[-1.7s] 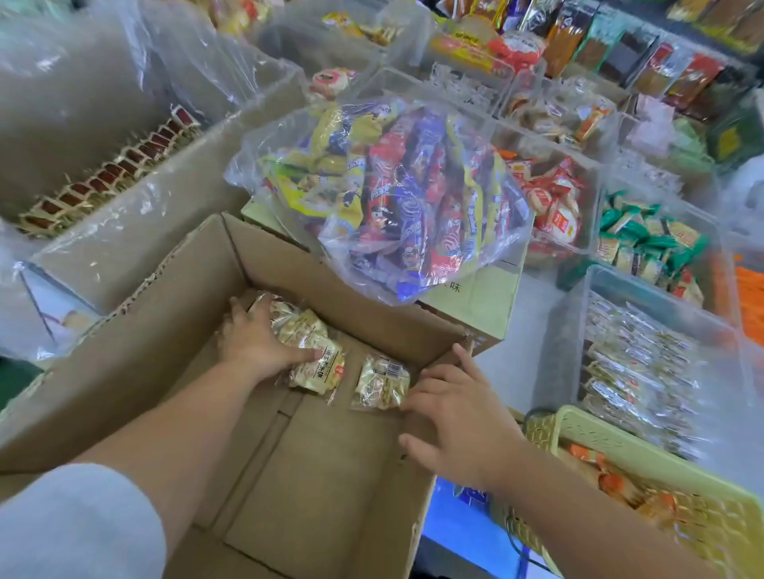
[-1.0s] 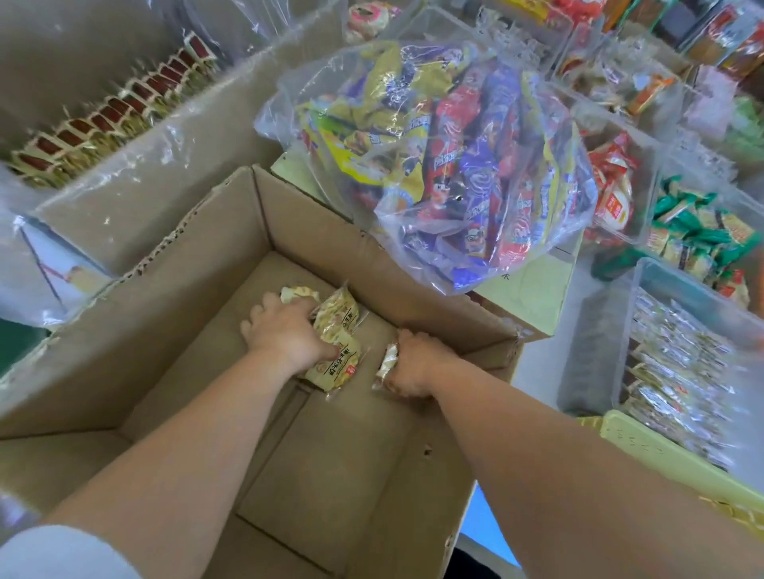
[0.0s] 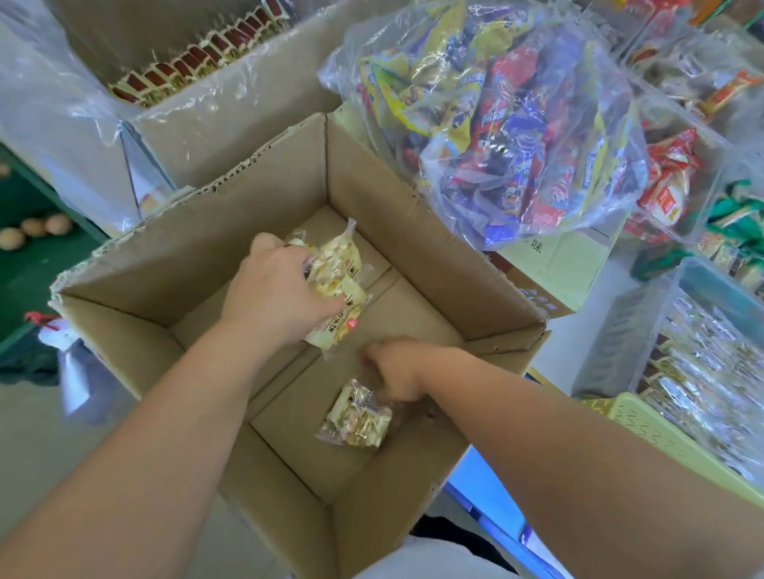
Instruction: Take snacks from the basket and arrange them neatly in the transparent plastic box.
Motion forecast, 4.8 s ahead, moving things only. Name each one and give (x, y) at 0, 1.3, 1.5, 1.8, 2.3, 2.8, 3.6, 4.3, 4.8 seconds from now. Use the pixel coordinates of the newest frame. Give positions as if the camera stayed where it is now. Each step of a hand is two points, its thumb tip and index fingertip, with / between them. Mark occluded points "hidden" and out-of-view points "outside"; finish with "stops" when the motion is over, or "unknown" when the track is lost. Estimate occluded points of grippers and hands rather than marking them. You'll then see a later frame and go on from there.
stack of pale yellow cracker packets: (333, 286) (662, 412) (741, 428) (761, 411) (711, 396) (731, 406) (711, 403) (717, 400) outside
pale yellow cracker packet: (357, 417) (701, 422) (751, 438) outside (650, 332) (643, 332) stops
pale yellow cracker packet: hidden hidden hidden hidden hidden hidden outside (740, 338) outside
left hand: (342, 303)/(311, 287) (686, 440)/(645, 381) outside/(724, 399) outside/(739, 388) (743, 411)/(681, 377) outside/(692, 379) (695, 370)/(701, 375) (696, 377)/(707, 377) outside/(755, 411)
right hand: (375, 402)/(371, 358) (735, 456)/outside outside outside (698, 344)/(690, 333) (731, 351)/(731, 311) outside (711, 340)/(713, 313) outside

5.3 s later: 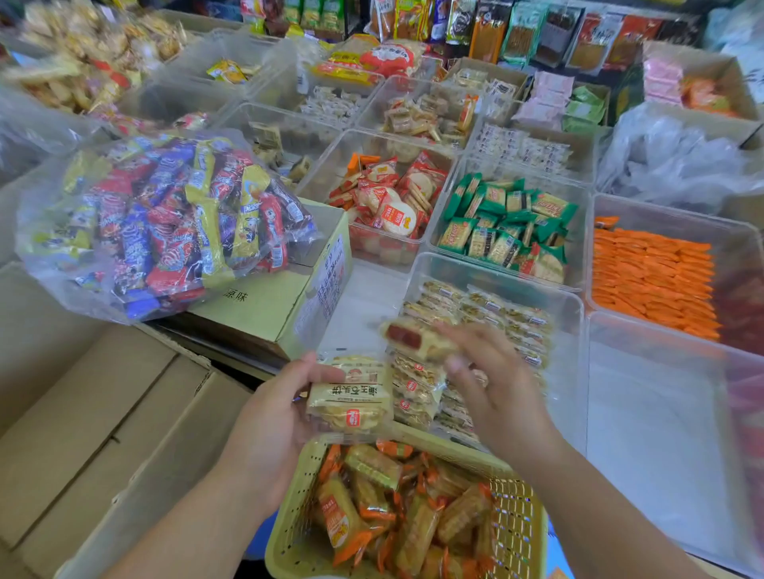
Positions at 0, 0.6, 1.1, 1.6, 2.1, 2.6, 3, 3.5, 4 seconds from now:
stack of pale yellow cracker packets: (350, 394) (320, 380) (311, 370) (384, 365) (461, 276) (429, 288) (437, 288) stops
pale yellow cracker packet: (418, 339) (429, 299) stops
left hand: (312, 357)/(346, 379) (298, 390)/(305, 375) (291, 395)/(282, 342) (386, 353)/(396, 339) (410, 400)/(360, 349) (415, 377)/(373, 325) (450, 318)/(424, 263) (438, 292)/(400, 252) (418, 316)/(382, 305)
right hand: (451, 354)/(435, 322) (432, 294)/(433, 299) (426, 308)/(436, 283) (401, 409)/(388, 352) (468, 281)/(467, 262) (426, 289)/(439, 272) (473, 277)/(475, 271) (461, 287)/(460, 281) (487, 314)/(483, 308)

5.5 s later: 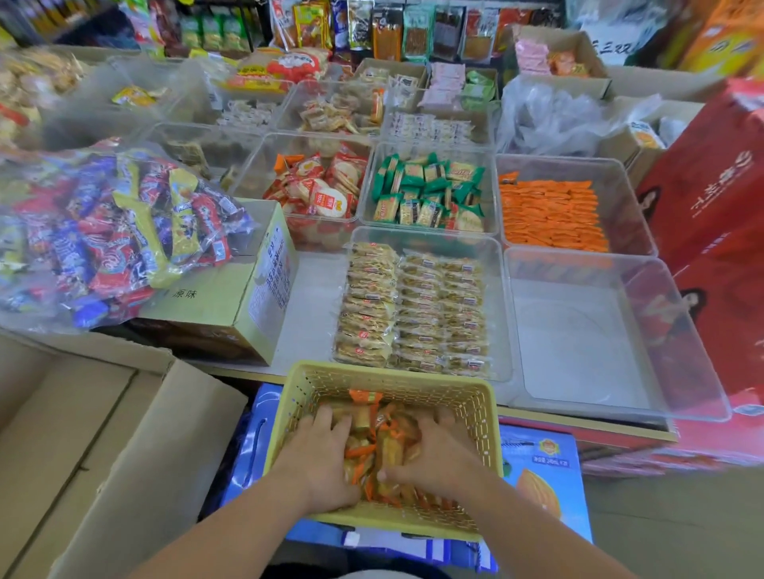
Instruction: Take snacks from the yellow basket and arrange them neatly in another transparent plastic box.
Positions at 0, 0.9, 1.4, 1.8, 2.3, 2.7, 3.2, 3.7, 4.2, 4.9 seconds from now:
bunch of orange-ended biscuit packets: (377, 448) (381, 436) (539, 421) (617, 448) (639, 397) (595, 374) (588, 362) (526, 388) (528, 393) (560, 387)
left hand: (363, 492)/(349, 408) (370, 460)/(359, 424) (535, 413)/(490, 395) (682, 460)/(584, 433) (704, 452)/(620, 388) (595, 395)/(574, 367) (608, 380)/(565, 358) (546, 389)/(512, 379) (558, 388)/(498, 381) (585, 377)/(542, 382)
right hand: (377, 476)/(409, 410) (384, 459)/(405, 413) (595, 438)/(549, 422) (639, 435)/(598, 434) (629, 367)/(632, 367) (609, 344)/(586, 349) (600, 337)/(578, 339) (567, 369)/(571, 353) (538, 396)/(524, 374) (597, 356)/(562, 352)

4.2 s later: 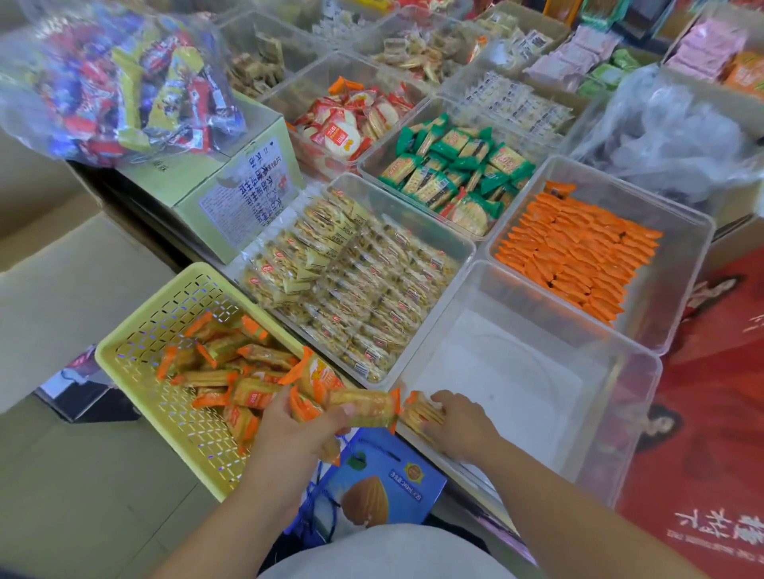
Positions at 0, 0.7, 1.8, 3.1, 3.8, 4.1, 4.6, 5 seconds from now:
bunch of orange-ended biscuit packets: (337, 396) (373, 410) (344, 426) (352, 411) (438, 381) (465, 364) (446, 374) (434, 382)
left hand: (352, 407)/(321, 369) (387, 413)/(371, 398) (371, 380)/(371, 386) (343, 380)/(365, 383) (434, 376)/(434, 373) (418, 396)/(402, 368) (413, 420)/(404, 369) (404, 412)/(396, 382)
right hand: (423, 422)/(433, 396) (416, 402)/(404, 381) (469, 374)/(482, 375) (436, 394)/(437, 371) (432, 401)/(418, 392) (473, 374)/(468, 378) (451, 392)/(466, 365) (446, 394)/(451, 368)

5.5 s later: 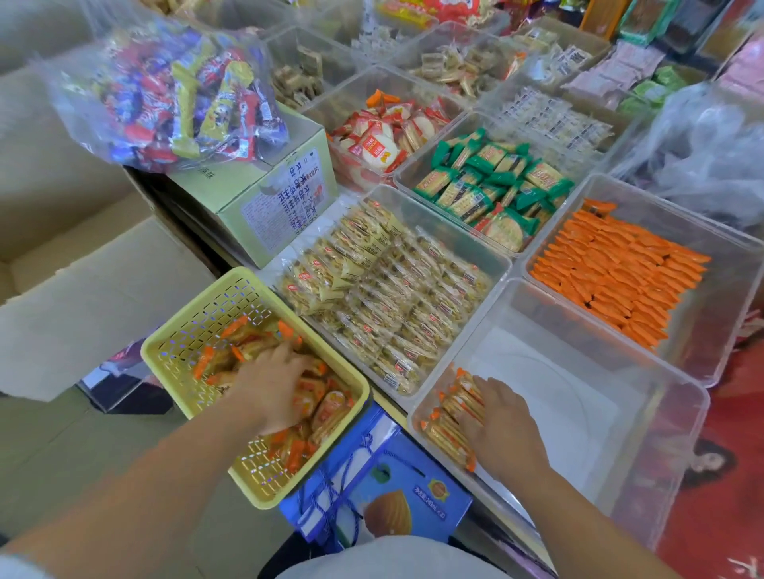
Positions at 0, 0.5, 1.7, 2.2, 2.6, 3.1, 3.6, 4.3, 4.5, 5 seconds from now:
bunch of orange-ended biscuit packets: (286, 372) (279, 368) (140, 416) (157, 426) (199, 408) (343, 388) (496, 380) (537, 359) (491, 363) (490, 364)
left hand: (304, 411)/(309, 353) (284, 416)/(300, 364) (152, 431)/(158, 402) (155, 433)/(179, 413) (168, 415)/(197, 391) (322, 413)/(360, 400) (487, 356)/(511, 364) (486, 383)/(469, 351) (468, 420)/(460, 363) (462, 418)/(438, 346)
right hand: (462, 408)/(476, 375) (387, 392)/(391, 366) (248, 420)/(273, 434) (265, 438)/(271, 426) (262, 423)/(252, 411) (389, 367)/(369, 366) (518, 370)/(495, 361) (513, 375)/(557, 348) (478, 378)/(517, 334) (494, 372)/(515, 346)

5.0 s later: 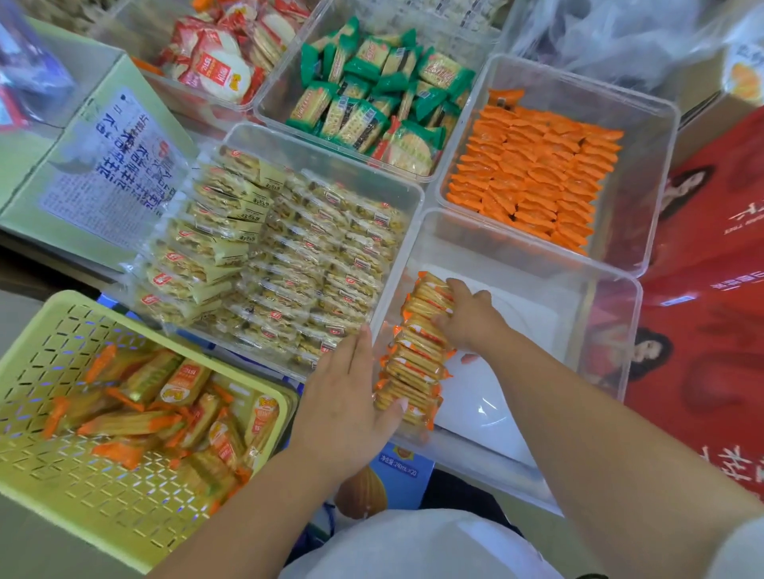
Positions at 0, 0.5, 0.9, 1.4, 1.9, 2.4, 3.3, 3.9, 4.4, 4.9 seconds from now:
bunch of orange-ended biscuit packets: hidden hidden (124, 434) (127, 416) (128, 421) (5, 541) (355, 371) (531, 327) (499, 285) (475, 277)
left hand: (406, 389)/(360, 315) (411, 400)/(364, 318) (349, 407)/(337, 366) (153, 442)/(149, 382) (143, 446)/(163, 409) (92, 508)/(75, 523) (345, 367)/(349, 346) (470, 319)/(467, 273) (461, 334)/(449, 291) (448, 325)/(438, 270)
right hand: (433, 316)/(449, 280) (427, 332)/(437, 278) (404, 319)/(428, 271) (238, 426)/(229, 377) (247, 462)/(257, 451) (283, 442)/(293, 423) (375, 357)/(353, 335) (516, 329)/(520, 325) (491, 301)/(504, 277) (480, 296)/(486, 275)

